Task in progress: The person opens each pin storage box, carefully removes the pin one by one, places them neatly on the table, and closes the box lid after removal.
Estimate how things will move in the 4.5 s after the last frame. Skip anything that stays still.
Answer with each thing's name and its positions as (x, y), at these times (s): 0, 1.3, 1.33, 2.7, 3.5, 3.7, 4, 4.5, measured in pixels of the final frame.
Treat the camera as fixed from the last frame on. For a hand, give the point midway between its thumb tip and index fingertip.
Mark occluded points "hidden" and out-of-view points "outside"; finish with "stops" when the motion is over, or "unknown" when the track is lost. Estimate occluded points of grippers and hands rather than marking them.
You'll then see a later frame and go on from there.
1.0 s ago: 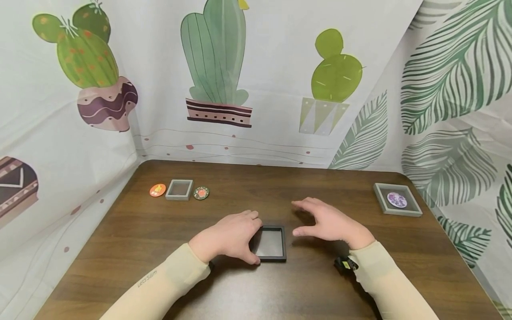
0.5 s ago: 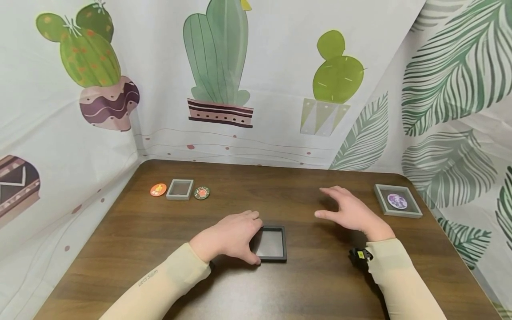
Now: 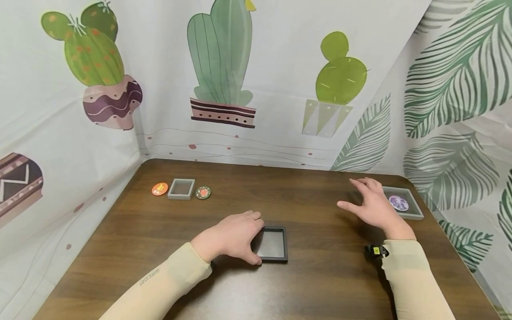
left hand: (254, 246) (254, 246) (254, 246) (254, 245) (263, 242) (266, 244) stops
right hand: (339, 191) (374, 189) (375, 189) (387, 196) stops

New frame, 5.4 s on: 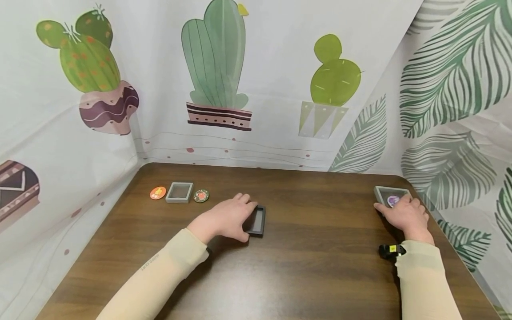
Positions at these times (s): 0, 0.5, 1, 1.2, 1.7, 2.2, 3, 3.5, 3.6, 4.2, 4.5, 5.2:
black square pin box: (250, 220) (233, 199) (227, 193) (226, 191) (223, 191) stops
large gray box with purple pin: (396, 201) (396, 201) (395, 201) (396, 201) (396, 201) (396, 200) (396, 201) (396, 200) (395, 200) (384, 198) (377, 196) (343, 195)
left hand: (246, 218) (229, 198) (223, 191) (223, 190) (220, 190) (221, 190) (241, 192) (243, 192) (245, 192) (258, 193) (262, 197) (266, 202)
right hand: (386, 199) (386, 199) (385, 198) (386, 198) (386, 198) (386, 198) (385, 198) (386, 198) (386, 198) (376, 194) (369, 192) (336, 190)

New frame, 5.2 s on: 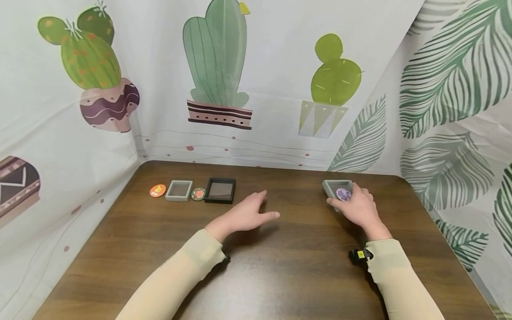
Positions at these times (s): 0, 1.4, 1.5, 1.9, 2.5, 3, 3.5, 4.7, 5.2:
large gray box with purple pin: (342, 195) (294, 208) (292, 210) (284, 216) (277, 223) (274, 225) (269, 229) (265, 235) (265, 235)
left hand: (266, 201) (266, 210) (267, 213) (266, 221) (260, 233) (260, 232) (255, 226) (249, 223) (251, 228)
right hand: (336, 189) (287, 206) (284, 207) (277, 214) (271, 220) (268, 222) (268, 226) (268, 226) (267, 230)

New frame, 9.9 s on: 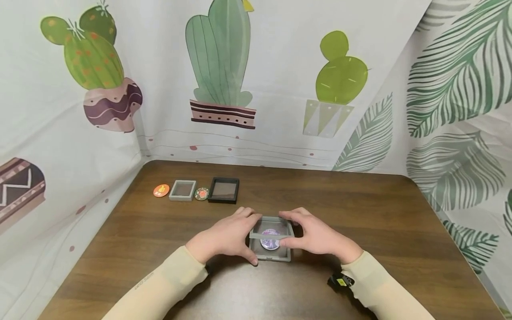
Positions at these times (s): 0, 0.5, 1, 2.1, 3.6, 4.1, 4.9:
right hand: (275, 226) (276, 226) (277, 225) (279, 216) (285, 210) stops

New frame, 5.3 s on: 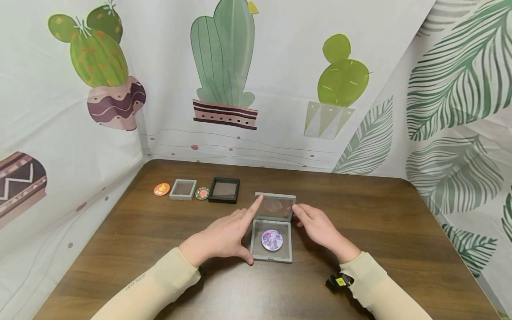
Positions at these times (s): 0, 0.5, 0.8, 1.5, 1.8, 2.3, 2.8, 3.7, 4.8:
right hand: (286, 208) (286, 201) (285, 204) (282, 216) (283, 221) stops

